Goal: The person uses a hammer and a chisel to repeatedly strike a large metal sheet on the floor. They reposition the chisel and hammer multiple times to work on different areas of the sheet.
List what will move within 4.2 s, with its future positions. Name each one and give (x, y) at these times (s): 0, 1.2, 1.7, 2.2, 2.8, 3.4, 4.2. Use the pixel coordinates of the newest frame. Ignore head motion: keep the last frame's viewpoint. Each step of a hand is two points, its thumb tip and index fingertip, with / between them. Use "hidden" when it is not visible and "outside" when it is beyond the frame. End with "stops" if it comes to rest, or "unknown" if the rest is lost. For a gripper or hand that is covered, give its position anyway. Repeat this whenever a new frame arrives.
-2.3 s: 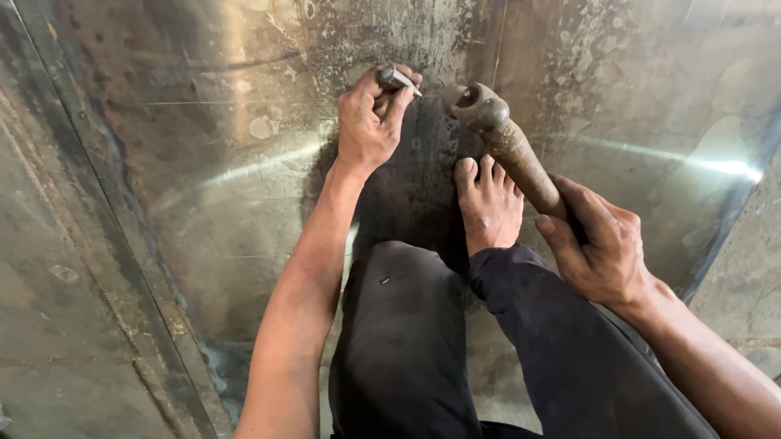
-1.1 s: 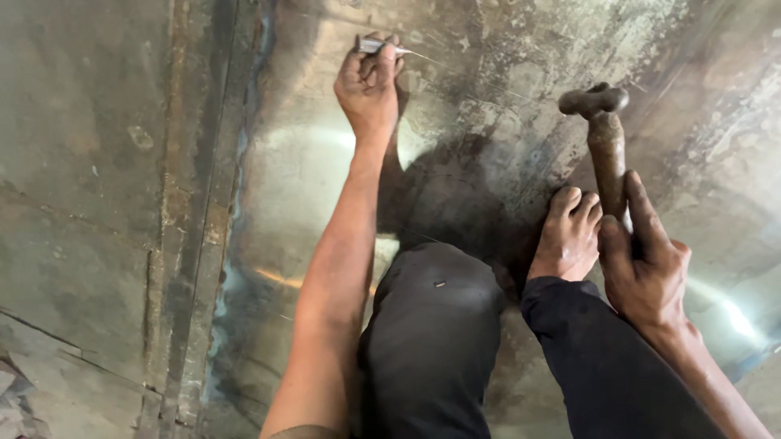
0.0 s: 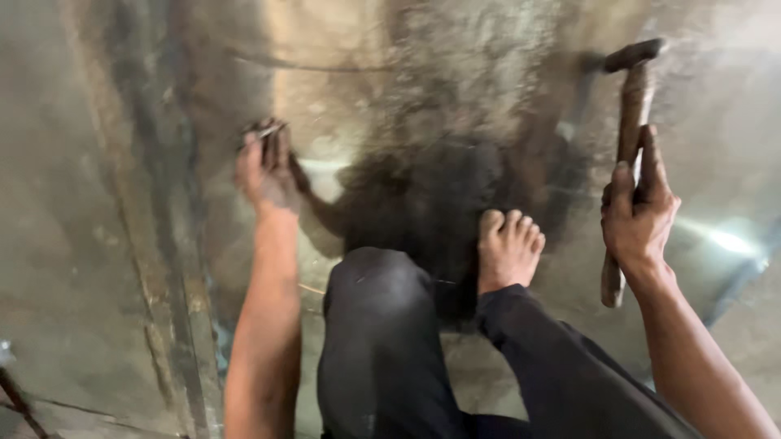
wooden-handled ball-peen hammer: (630, 140) (677, 59) outside outside outside outside outside
small pointed metal chisel: (266, 130) outside outside outside outside outside outside
left hand: (251, 139)/(255, 131) outside outside outside outside outside outside
right hand: (616, 164)/(646, 122) (661, 111)/(721, 44) outside (590, 6)/outside outside outside outside

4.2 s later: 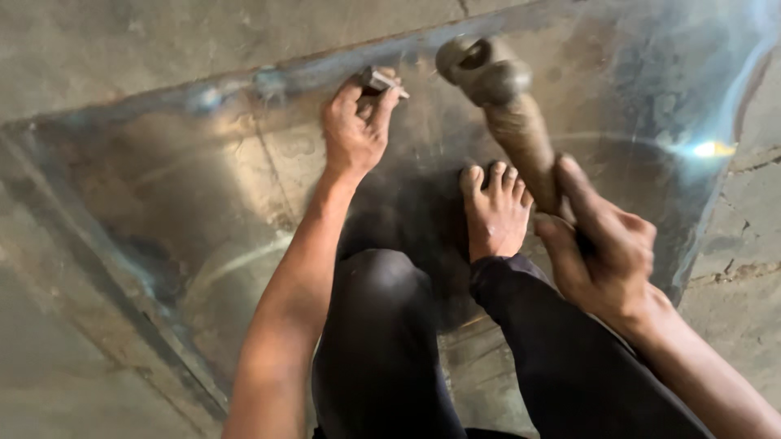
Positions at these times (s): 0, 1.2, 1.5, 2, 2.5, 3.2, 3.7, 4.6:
wooden-handled ball-peen hammer: (531, 152) (485, 193) (571, 156) (625, 149) (647, 119) (660, 147) (682, 153) (691, 151)
small pointed metal chisel: (384, 82) (400, 85) (431, 82) (499, 27) (514, 18) (510, 14) (578, 3) (581, 13)
left hand: (394, 89)/(390, 75) (408, 90)/(401, 73) (446, 80)/(439, 67) (505, 37)/(501, 22) (529, 28)/(522, 15) (520, 27)/(516, 14) outside (593, 2)/(570, 15)
right hand: (548, 221)/(569, 169) (512, 233)/(527, 183) (572, 195)/(597, 141) (620, 198)/(657, 144) (644, 164)/(673, 104) (650, 214)/(703, 161) (668, 184)/(709, 139) (678, 179)/(719, 132)

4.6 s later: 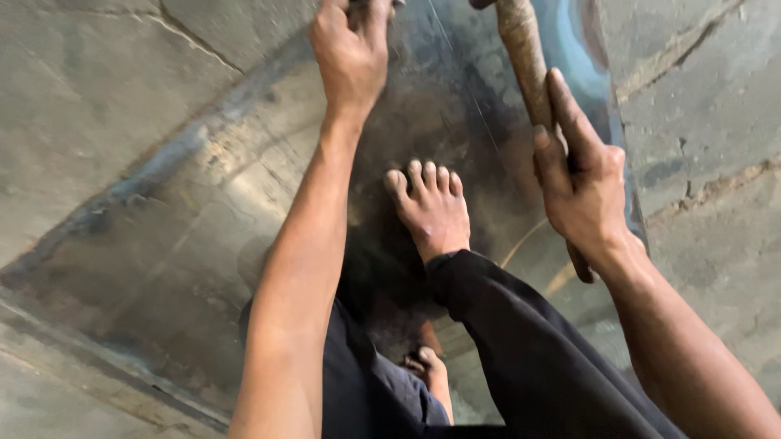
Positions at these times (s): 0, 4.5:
wooden-handled ball-peen hammer: (539, 104) (626, 36)
right hand: (540, 137)/(558, 74) (613, 70)/(661, 1)

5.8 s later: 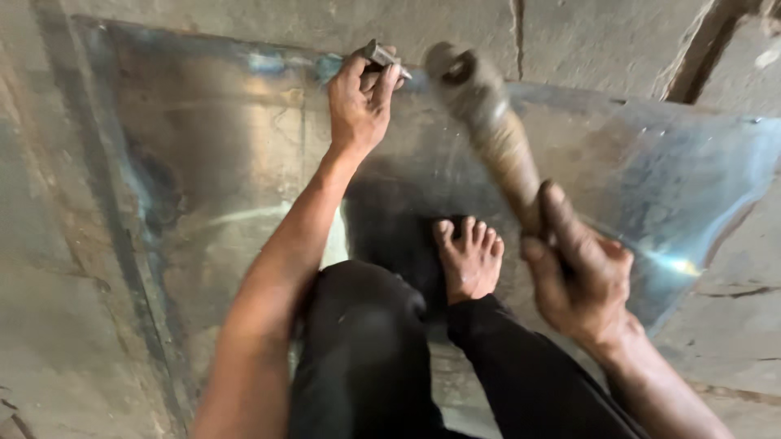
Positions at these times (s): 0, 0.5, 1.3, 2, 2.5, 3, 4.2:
wooden-handled ball-peen hammer: (512, 171) (521, 119) (222, 96) (251, 52) (88, 117) (188, 93) (129, 125)
small pointed metal chisel: (386, 60) (272, 65) (197, 27) (121, 111) (106, 115) (132, 117) (129, 116)
left hand: (395, 67)/(393, 56) (282, 59)/(273, 49) (213, 30)/(201, 17) (123, 113)/(121, 109) (116, 111)/(101, 111) (128, 113)/(133, 115) (140, 114)/(128, 114)
right hand: (535, 241)/(557, 194) (518, 158)/(535, 100) (278, 176)/(231, 106) (273, 93)/(253, 25) (133, 140)/(63, 102) (214, 118)/(178, 71) (175, 151)/(114, 108)

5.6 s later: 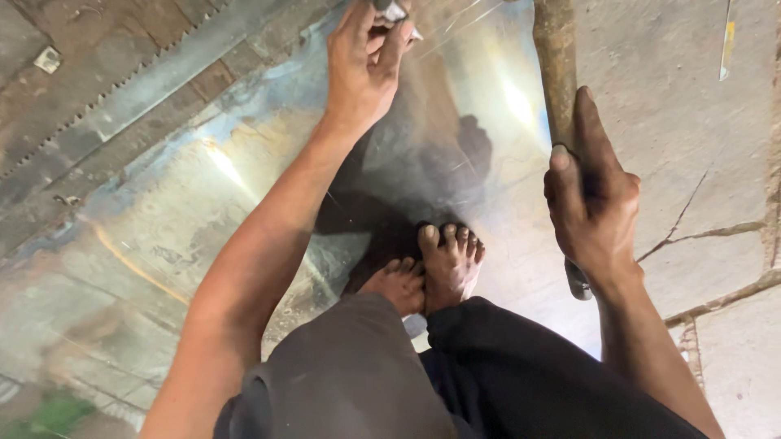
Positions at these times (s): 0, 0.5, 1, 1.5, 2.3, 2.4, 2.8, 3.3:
wooden-handled ball-peen hammer: (560, 104) (548, 127) (530, 135) (525, 141) (601, 147) (602, 194) (595, 358) outside
small pointed metal chisel: (397, 16) (404, 16) (405, 24) (409, 28) (559, 202) (569, 229) hidden hidden
left hand: (407, 21)/(402, 12) (415, 28)/(407, 18) (413, 34)/(408, 23) (420, 38)/(417, 25) (525, 137)/(524, 140) (533, 137)/(532, 149) (496, 130)/(482, 129) (489, 190)/(485, 183)
right hand: (556, 156)/(586, 99) (547, 186)/(581, 128) (535, 187)/(553, 132) (538, 204)/(562, 151) (565, 172)/(564, 159) (577, 205)/(575, 196) (566, 375)/(591, 379) (429, 342)/(447, 337)

